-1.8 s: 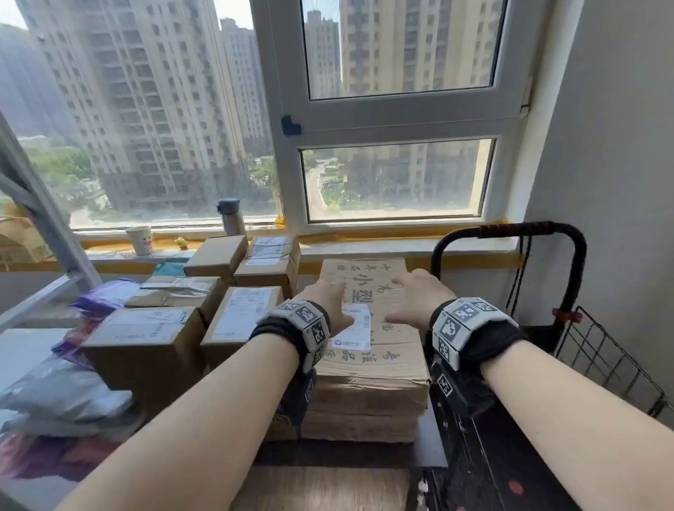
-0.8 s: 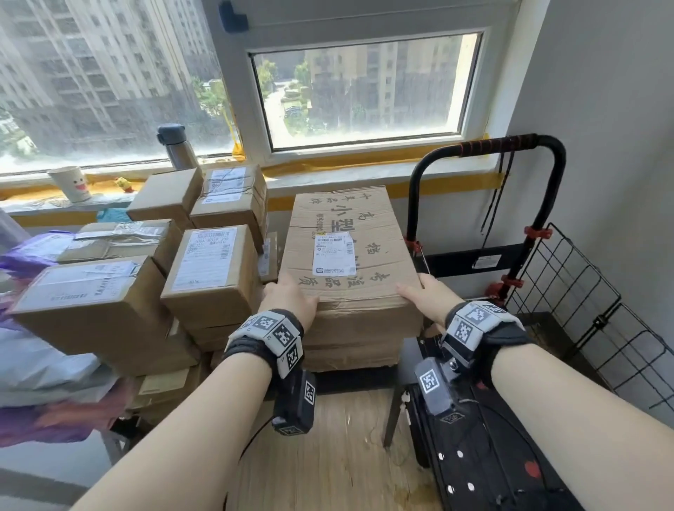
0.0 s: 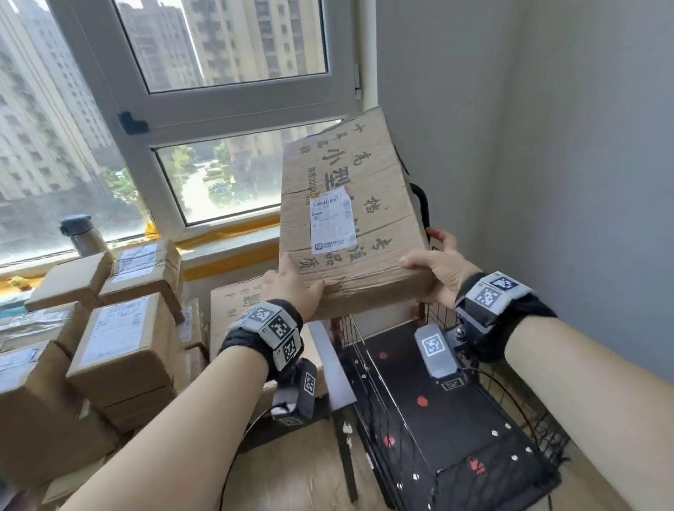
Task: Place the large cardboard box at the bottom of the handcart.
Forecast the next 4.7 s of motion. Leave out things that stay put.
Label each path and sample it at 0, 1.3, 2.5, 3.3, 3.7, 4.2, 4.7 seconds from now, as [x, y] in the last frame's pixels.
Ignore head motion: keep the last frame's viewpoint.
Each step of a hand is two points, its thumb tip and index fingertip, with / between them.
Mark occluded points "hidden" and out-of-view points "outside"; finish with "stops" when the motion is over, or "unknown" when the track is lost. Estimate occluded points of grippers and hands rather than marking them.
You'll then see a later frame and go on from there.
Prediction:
large cardboard box printed 小型: [348, 216] [447, 325] [423, 369] [401, 348] [398, 346] [406, 345] [406, 345]
left hand: [322, 279]/[293, 256] [418, 311]/[396, 302] [422, 392]/[407, 396] [407, 385]/[389, 384] [403, 383]/[386, 382] [405, 363]/[390, 363] [414, 322]/[398, 320]
right hand: [395, 267]/[419, 232] [469, 317]/[447, 296] [459, 380]/[460, 370] [436, 370]/[434, 361] [436, 367]/[431, 358] [432, 345]/[432, 346] [444, 312]/[443, 316]

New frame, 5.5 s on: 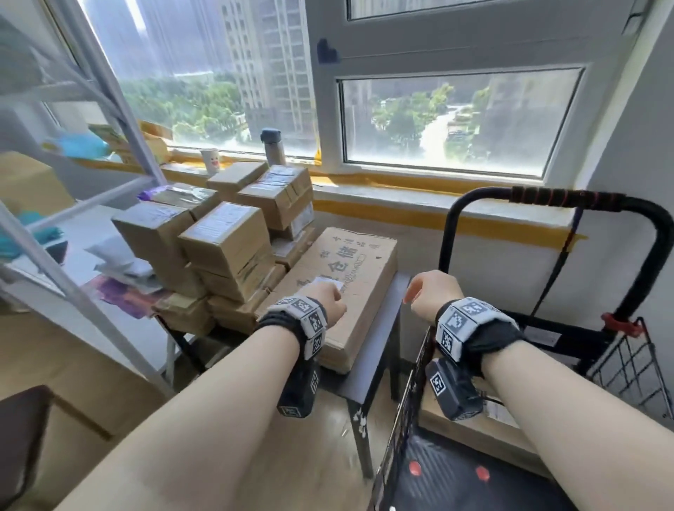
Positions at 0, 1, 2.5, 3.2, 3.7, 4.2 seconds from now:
large cardboard box printed 仓储: [339, 282] [323, 271] [566, 417] [506, 388] [505, 374] [505, 376]
left hand: [343, 302]/[335, 302] [290, 306]/[280, 300] [539, 406]/[512, 356] [480, 370]/[459, 348] [490, 373]/[466, 351] [469, 383]/[445, 365]
right hand: [420, 297]/[402, 302] [337, 299]/[360, 302] [633, 471]/[660, 394] [553, 412]/[558, 365] [576, 379]/[562, 356] [548, 415]/[578, 396]

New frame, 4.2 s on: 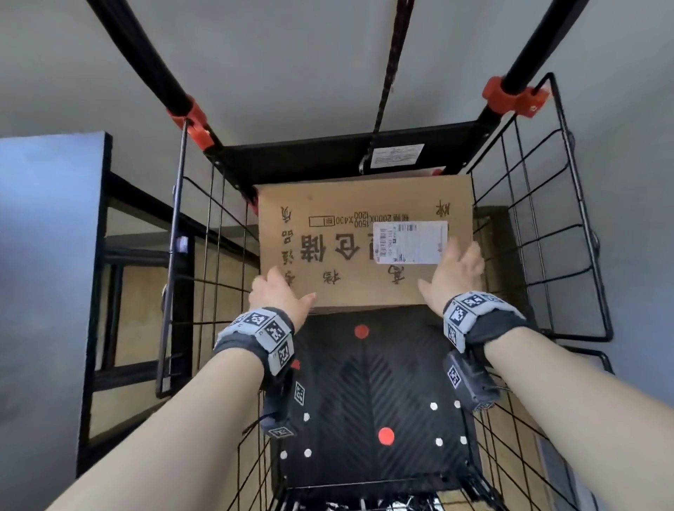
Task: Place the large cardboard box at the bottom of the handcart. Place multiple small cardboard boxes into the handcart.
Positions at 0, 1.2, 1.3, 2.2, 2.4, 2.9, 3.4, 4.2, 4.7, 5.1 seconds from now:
large cardboard box printed 仓储: [363, 240] [357, 244] [357, 244] [352, 271] stops
left hand: [313, 292]/[275, 272] [305, 312]/[278, 299] [306, 316]/[279, 301] [296, 345]/[277, 304] [264, 399]/[247, 330] unknown
right hand: [422, 282]/[454, 237] [435, 282]/[438, 244] [435, 286]/[436, 247] [417, 339]/[408, 302] [405, 361]/[397, 318] unknown

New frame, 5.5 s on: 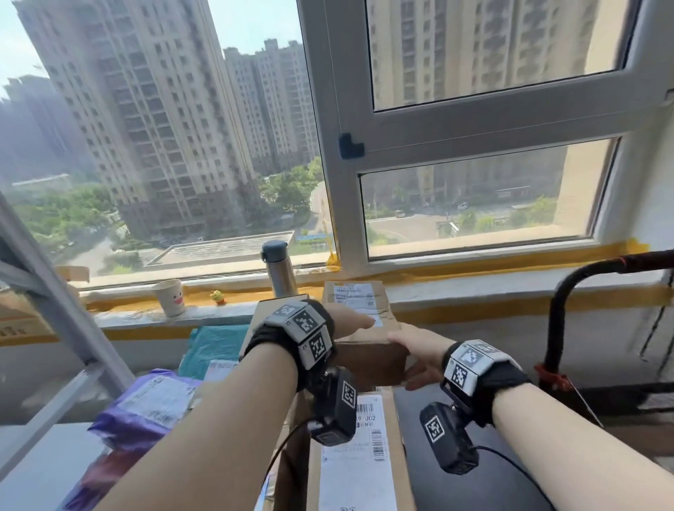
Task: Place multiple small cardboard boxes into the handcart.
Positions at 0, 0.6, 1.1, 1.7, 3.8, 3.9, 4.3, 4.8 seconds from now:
small box with yellow-cornered label: [361, 329] [556, 296] outside outside hidden outside stops
left hand: [369, 320]/[345, 317] [597, 298]/[564, 295] outside outside outside outside outside outside
right hand: [386, 339]/[383, 338] [602, 323]/[587, 310] outside outside unknown

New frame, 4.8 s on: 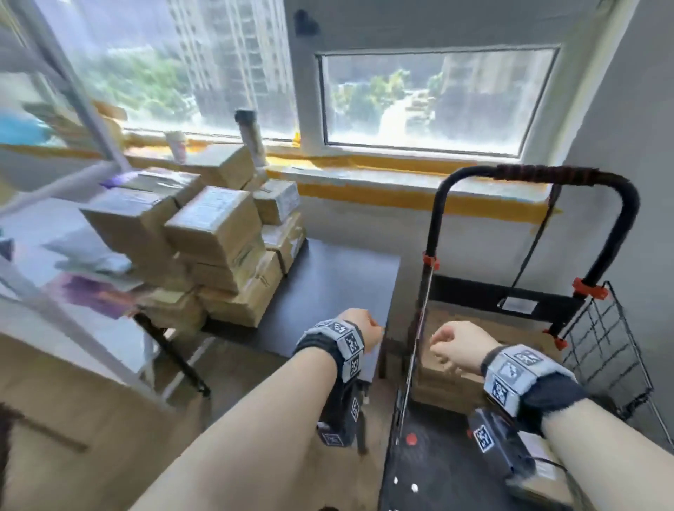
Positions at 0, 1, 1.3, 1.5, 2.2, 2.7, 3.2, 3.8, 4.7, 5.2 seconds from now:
small box with large white label: [214, 223] [214, 223] [210, 225] [212, 225] [212, 224] [227, 227] [356, 256] [573, 353] [487, 418] [461, 429]
small box with blue-marked label: [128, 219] [128, 219] [138, 218] [147, 221] [127, 224] [128, 214] [275, 237] [490, 330] [446, 398] [432, 404]
left hand: [379, 328]/[373, 338] [133, 222]/[109, 189] [126, 232]/[132, 178] [132, 239]/[153, 186] [118, 238]/[127, 207] [132, 225]/[108, 185] [284, 216]/[262, 201] [528, 325]/[473, 292] [465, 398]/[431, 380] [444, 413]/[422, 393]
right hand: [433, 348]/[429, 350] [193, 220]/[239, 224] [203, 213]/[223, 238] [206, 218]/[223, 236] [211, 221]/[218, 238] [220, 225]/[241, 240] [351, 262]/[400, 269] [585, 371]/[628, 365] [498, 423]/[509, 420] [472, 444]/[476, 433]

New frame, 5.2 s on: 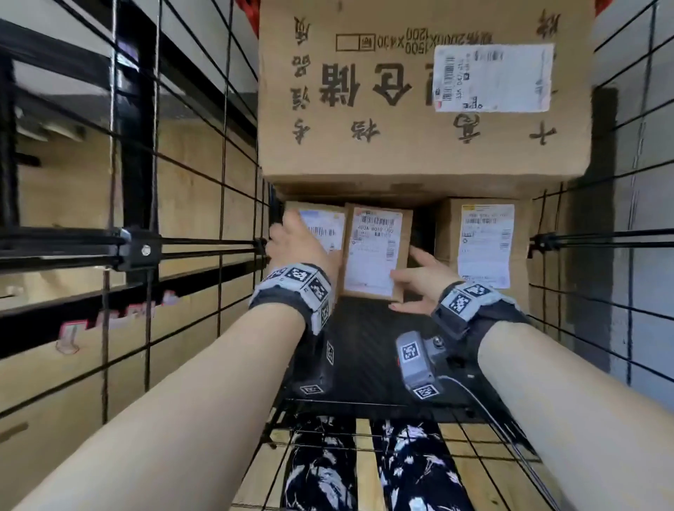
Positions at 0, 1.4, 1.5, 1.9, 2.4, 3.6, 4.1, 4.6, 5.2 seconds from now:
small box with large white label: [374, 253] [359, 250] [359, 251] [363, 263] [363, 263] hidden hidden hidden hidden
small box with blue-marked label: [316, 237] [296, 245] [297, 245] [293, 242] hidden hidden hidden hidden hidden
left hand: [338, 249]/[295, 220] [312, 293]/[311, 226] [311, 294]/[309, 227] [312, 295]/[307, 230] [263, 359]/[276, 283] unknown
right hand: [390, 279]/[399, 248] [374, 276]/[396, 258] [377, 276]/[401, 264] [386, 280]/[399, 274] [452, 343]/[412, 289] unknown

